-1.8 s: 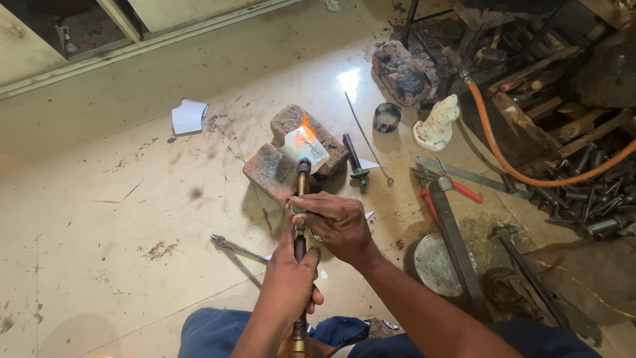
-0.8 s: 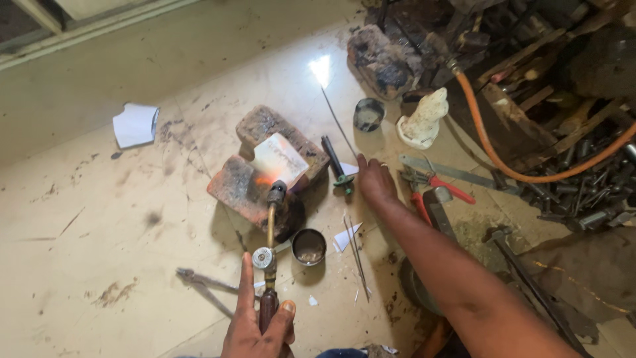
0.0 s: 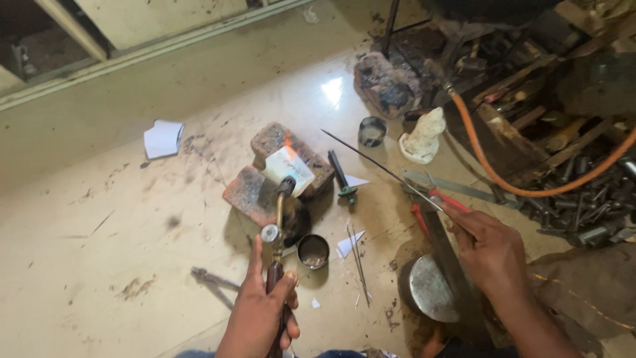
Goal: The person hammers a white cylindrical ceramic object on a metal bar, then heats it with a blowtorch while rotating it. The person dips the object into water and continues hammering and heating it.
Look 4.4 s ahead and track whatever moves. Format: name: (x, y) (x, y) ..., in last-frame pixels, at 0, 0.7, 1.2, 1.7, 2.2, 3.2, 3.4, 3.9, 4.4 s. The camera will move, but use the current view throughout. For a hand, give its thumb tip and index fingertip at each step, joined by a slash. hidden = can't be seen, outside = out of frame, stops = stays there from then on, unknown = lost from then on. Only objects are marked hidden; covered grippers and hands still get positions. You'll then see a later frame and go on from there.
long thin metal rod: (388, 172) (350, 186) stops
left hand: (295, 274)/(252, 238) (291, 274)/(250, 239) (287, 271)/(247, 239) (287, 272)/(247, 240) (286, 274)/(246, 242) (287, 273)/(244, 243) stops
right hand: (450, 224)/(442, 201) (411, 223)/(402, 206) (408, 223)/(401, 207) (411, 226)/(402, 208) (409, 222)/(401, 206) (407, 224)/(398, 208) stops

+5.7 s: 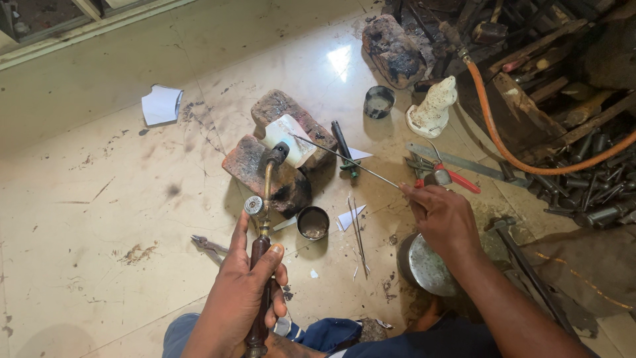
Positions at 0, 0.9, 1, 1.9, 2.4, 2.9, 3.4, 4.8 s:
long thin metal rod: (352, 162) (350, 163) (350, 163) (371, 163) (356, 155) (366, 146) (366, 151) (358, 156)
right hand: (410, 201)/(404, 184) (403, 200)/(399, 184) (403, 200)/(399, 184) (413, 195)/(408, 179) (413, 193)/(410, 179) (425, 186)/(419, 173) (418, 185)/(419, 175) (412, 187)/(413, 179)

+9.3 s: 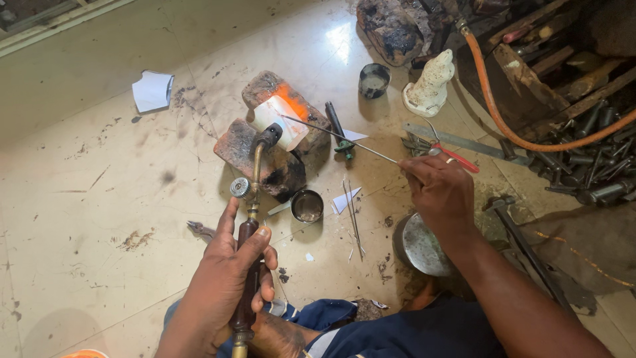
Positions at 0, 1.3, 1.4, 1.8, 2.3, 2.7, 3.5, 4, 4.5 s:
brass blowtorch with dark handle: (249, 222) (249, 222) (249, 222) (248, 223) (240, 229) (222, 262) (210, 275) (191, 212) (208, 212)
long thin metal rod: (347, 139) (347, 138) (347, 139) (350, 141) (372, 155) (369, 212) (349, 203) (349, 203) (362, 205)
left hand: (267, 228)/(234, 203) (266, 229)/(233, 206) (266, 230)/(234, 205) (266, 229)/(234, 205) (262, 233)/(228, 204) (261, 257)/(217, 218) (262, 284)/(252, 249) (222, 225)/(210, 221) (235, 218)/(215, 194)
right hand: (402, 170)/(403, 161) (406, 167)/(405, 161) (403, 167)/(404, 161) (407, 168)/(405, 162) (429, 199)/(423, 186) (398, 267)/(388, 246) (215, 245)/(207, 227) (344, 250)/(347, 225) (394, 263)/(388, 227)

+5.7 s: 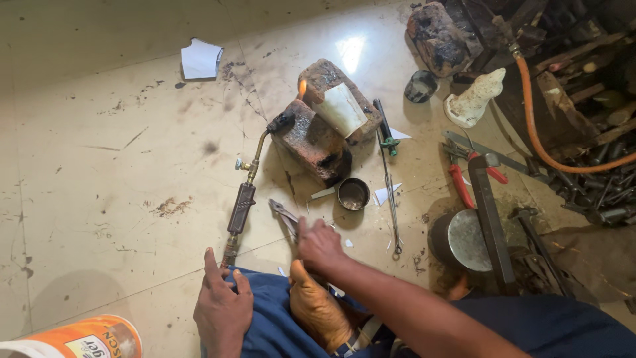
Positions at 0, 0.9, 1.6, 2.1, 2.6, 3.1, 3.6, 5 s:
white hollow cylinder: (341, 109) (340, 109) (333, 95) outside outside outside outside outside
dark metal tongs: (290, 221) (383, 158) (382, 129) (70, 301) (90, 305) (105, 308) (116, 311) (372, 231)
left hand: (238, 274)/(208, 250) (235, 273)/(210, 252) (247, 262)/(229, 244) (276, 232)/(274, 232) (290, 227)/(274, 217) (287, 218)/(277, 214) outside outside
right hand: (303, 243)/(304, 221) (381, 171)/(375, 160) (385, 141)/(380, 132) (191, 226)/(163, 215) (134, 332)/(144, 323) (126, 324)/(115, 333) (180, 294)/(180, 272) (388, 244)/(387, 231)

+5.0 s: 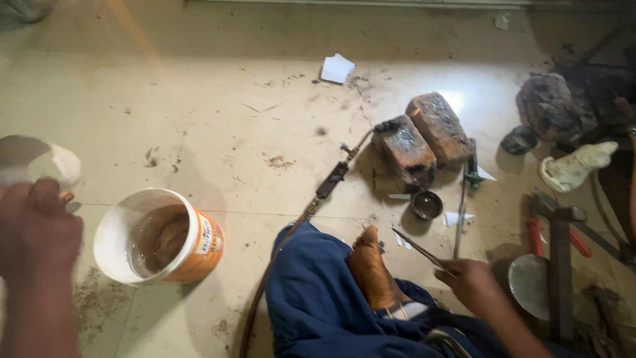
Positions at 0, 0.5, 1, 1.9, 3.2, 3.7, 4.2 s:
white hollow cylinder: (40, 165) (190, 141) (383, 191) (450, 262) (437, 244) (438, 249) (423, 236)
dark metal tongs: (425, 254) (405, 255) (406, 270) (406, 270) hidden hidden hidden
left hand: (70, 195)/(69, 201) (164, 150)/(155, 140) (367, 189)/(365, 180) (454, 314)/(452, 223) (451, 254)/(422, 201) (454, 264)/(423, 205) (405, 240)/(387, 193)
right hand: (436, 273)/(439, 263) (420, 274)/(410, 262) (422, 271)/(432, 248) (431, 297)/(465, 235) (444, 284)/(454, 230) (426, 275)/(450, 239) (412, 252)/(456, 232)

